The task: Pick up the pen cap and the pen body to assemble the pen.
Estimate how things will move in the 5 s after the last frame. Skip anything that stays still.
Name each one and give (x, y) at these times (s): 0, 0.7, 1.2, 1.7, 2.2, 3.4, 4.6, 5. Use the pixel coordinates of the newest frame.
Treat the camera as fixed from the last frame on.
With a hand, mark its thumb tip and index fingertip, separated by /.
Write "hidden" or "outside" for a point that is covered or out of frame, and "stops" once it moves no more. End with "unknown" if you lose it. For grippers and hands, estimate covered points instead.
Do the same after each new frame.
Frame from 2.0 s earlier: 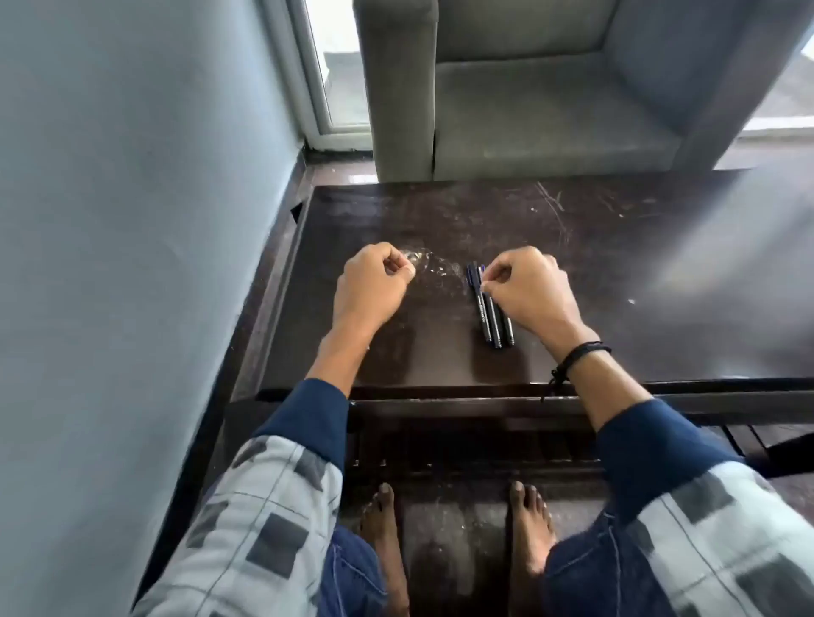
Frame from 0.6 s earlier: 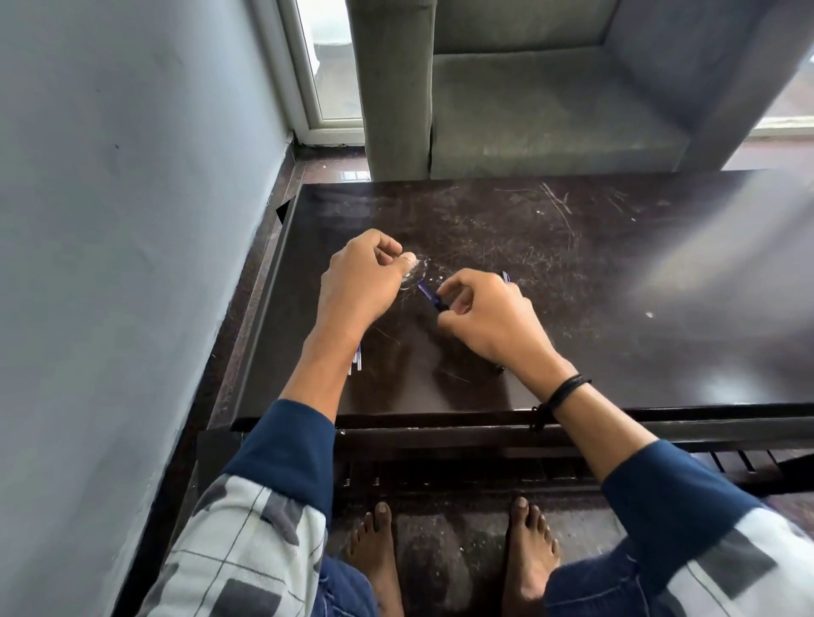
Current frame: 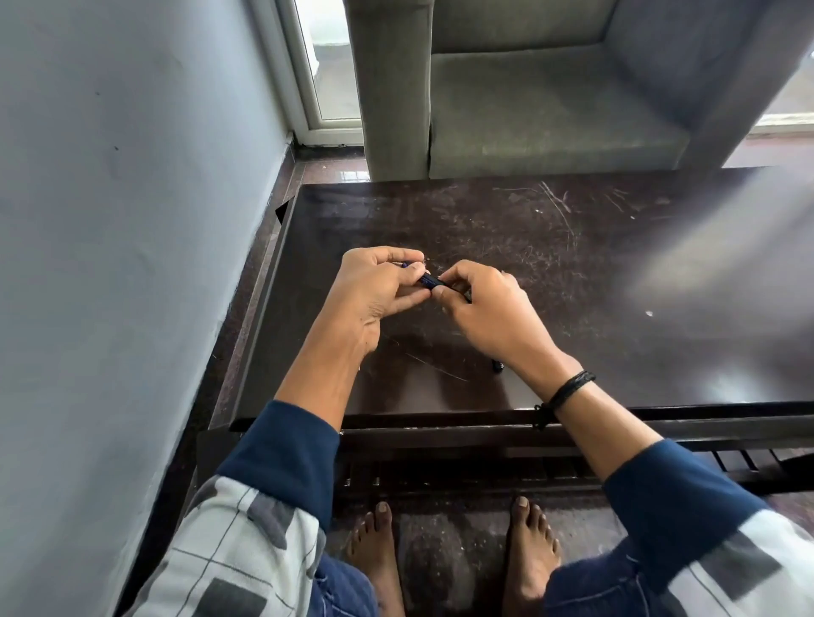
black pen barrel: (466, 294) (467, 292) (467, 290) (506, 298) (500, 298) (428, 318) stops
black pen cap: (424, 277) (423, 277) (388, 269) (393, 307) (398, 344) stops
blue-tipped pen grip section: hidden hidden (439, 281) (495, 241) (495, 238) (469, 266) (464, 259) (461, 258)
left hand: (417, 275)/(425, 263) (414, 275)/(427, 262) (370, 255)/(378, 243) (414, 310)/(396, 278) (418, 290)/(398, 275) (456, 293)/(460, 296) (456, 278)/(464, 297) (454, 277)/(462, 295)
right hand: (435, 287)/(435, 287) (443, 275)/(459, 305) (454, 285)/(452, 289) (491, 253)/(482, 257) (489, 251)/(480, 258) (472, 250)/(455, 266) (452, 257)/(450, 262) (456, 263)/(452, 262)

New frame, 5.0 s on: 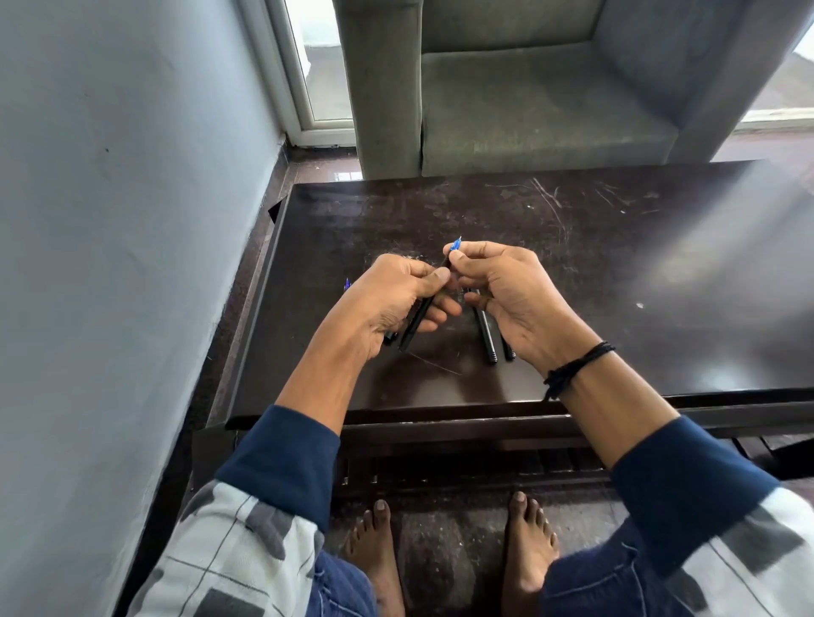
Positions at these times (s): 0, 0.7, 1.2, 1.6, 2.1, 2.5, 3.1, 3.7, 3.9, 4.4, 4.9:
blue-tipped pen grip section: (453, 252) (452, 251) (458, 257) (457, 257) (458, 257) (458, 258) (460, 264) stops
left hand: (446, 271)/(455, 289) (445, 271)/(454, 288) (451, 274)/(455, 292) (450, 274)/(454, 294) (449, 275)/(456, 295) (449, 275)/(455, 295) (446, 280)/(451, 297) (444, 294)/(450, 292) (434, 295)/(443, 293) stops
right hand: (448, 257)/(444, 256) (441, 256)/(445, 264) (448, 256)/(446, 252) (445, 257)/(454, 242) (447, 260)/(457, 238) (446, 257)/(458, 237) (451, 268)/(454, 253) (459, 263)/(463, 244) (457, 251)/(466, 242) (454, 257)/(461, 247) (452, 267)/(461, 249)

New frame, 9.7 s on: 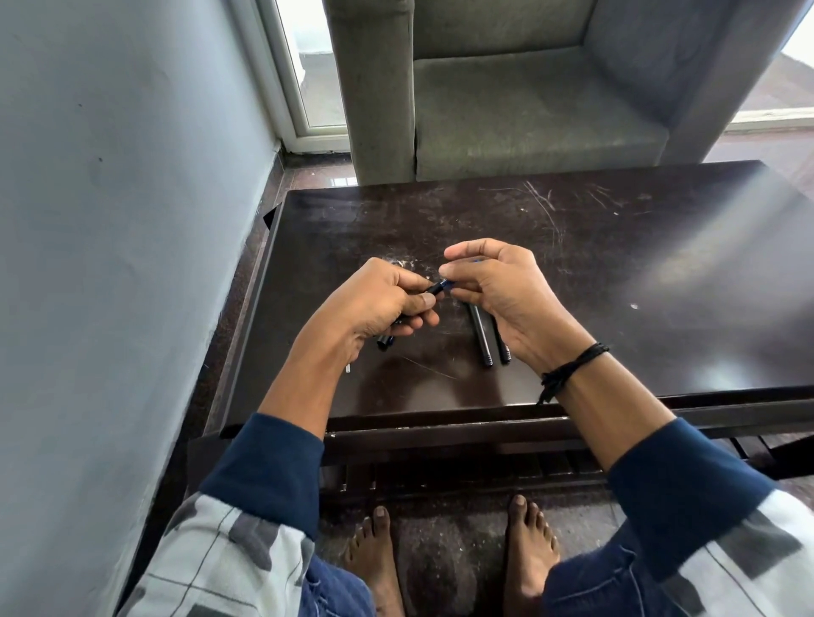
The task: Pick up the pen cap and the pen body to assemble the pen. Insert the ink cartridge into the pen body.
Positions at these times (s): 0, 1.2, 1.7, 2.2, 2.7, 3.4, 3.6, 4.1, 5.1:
black pen barrel: (406, 313) (409, 301) (397, 282) (394, 281) (394, 278) (409, 300) (408, 301) (393, 284) (343, 277)
blue-tipped pen grip section: (448, 281) (492, 253) (444, 311) (444, 323) (432, 341) stops
blue ink cartridge: hidden (455, 265) (437, 242) (433, 243) (429, 244) (476, 243) (482, 246) (523, 269) (495, 326)
left hand: (427, 300)/(441, 298) (416, 294)/(435, 280) (405, 274)/(425, 254) (405, 273)/(424, 253) (406, 275)/(423, 255) (428, 287)/(444, 269) (429, 286)/(447, 269) (405, 277)/(419, 259) (364, 258)/(375, 242)
right hand: (444, 274)/(447, 257) (492, 253)/(495, 228) (437, 329)/(426, 277) (441, 341)/(428, 305) (437, 292)/(441, 291) (482, 230)/(483, 238) (462, 246)/(462, 247) (506, 271)/(517, 268) (404, 318)/(404, 308)

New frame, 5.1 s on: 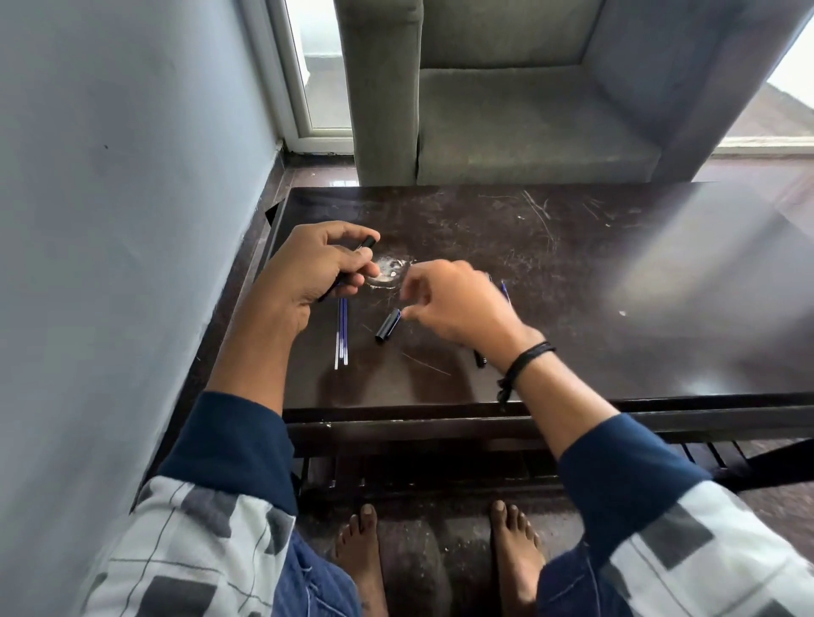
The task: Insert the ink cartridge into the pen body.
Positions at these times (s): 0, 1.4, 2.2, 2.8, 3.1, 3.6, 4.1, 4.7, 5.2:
black pen barrel: (346, 271) (330, 258) (332, 262) (335, 265) (339, 267) (348, 270) (358, 275) (358, 278) (359, 285)
blue ink cartridge: (345, 328) (341, 317) (370, 265) (394, 252) (403, 250) (409, 247) (400, 254) (400, 252) (413, 246)
left hand: (367, 253)/(379, 238) (346, 244)/(357, 228) (351, 249)/(359, 236) (353, 254)/(361, 243) (356, 259)/(367, 248) (364, 268)/(372, 255) (371, 280)/(379, 267) (369, 283)/(379, 269) (376, 288)/(386, 272)
right hand: (403, 314)/(404, 303) (352, 359)/(344, 366) (353, 306)/(338, 300) (364, 287)/(358, 278) (371, 278)/(366, 255) (389, 274)/(369, 230) (395, 274)/(376, 229) (391, 269)/(379, 233) (400, 256)/(429, 214)

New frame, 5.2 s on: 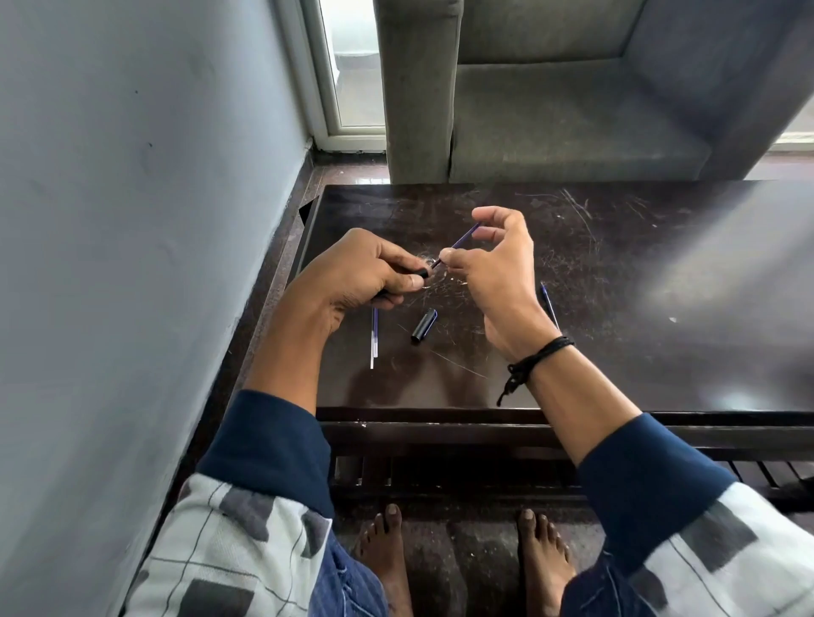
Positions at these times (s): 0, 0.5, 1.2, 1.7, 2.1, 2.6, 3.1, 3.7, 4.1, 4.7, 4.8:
black pen barrel: (399, 284) (398, 280) (398, 282) (402, 278) (403, 278) (408, 276) (409, 272) stops
blue ink cartridge: (455, 246) (477, 234) (473, 231) (468, 231) (460, 236) (458, 238) (470, 230) (459, 236) (454, 241) (440, 250) (439, 251)
left hand: (416, 288)/(427, 272) (415, 283)/(423, 271) (416, 284)/(420, 271) (417, 278)/(426, 268) (421, 277)/(427, 267) (423, 277)/(428, 265) (423, 272)/(430, 261) (430, 269)/(433, 257) stops
right hand: (441, 255)/(473, 213) (471, 245)/(523, 203) (460, 235)/(501, 195) (454, 236)/(491, 197) (449, 241)/(475, 204) (445, 243)/(473, 204) (456, 234)/(500, 196) (445, 243)/(489, 201) (449, 237)/(446, 232) (433, 241)/(430, 247) (433, 241)/(429, 247)

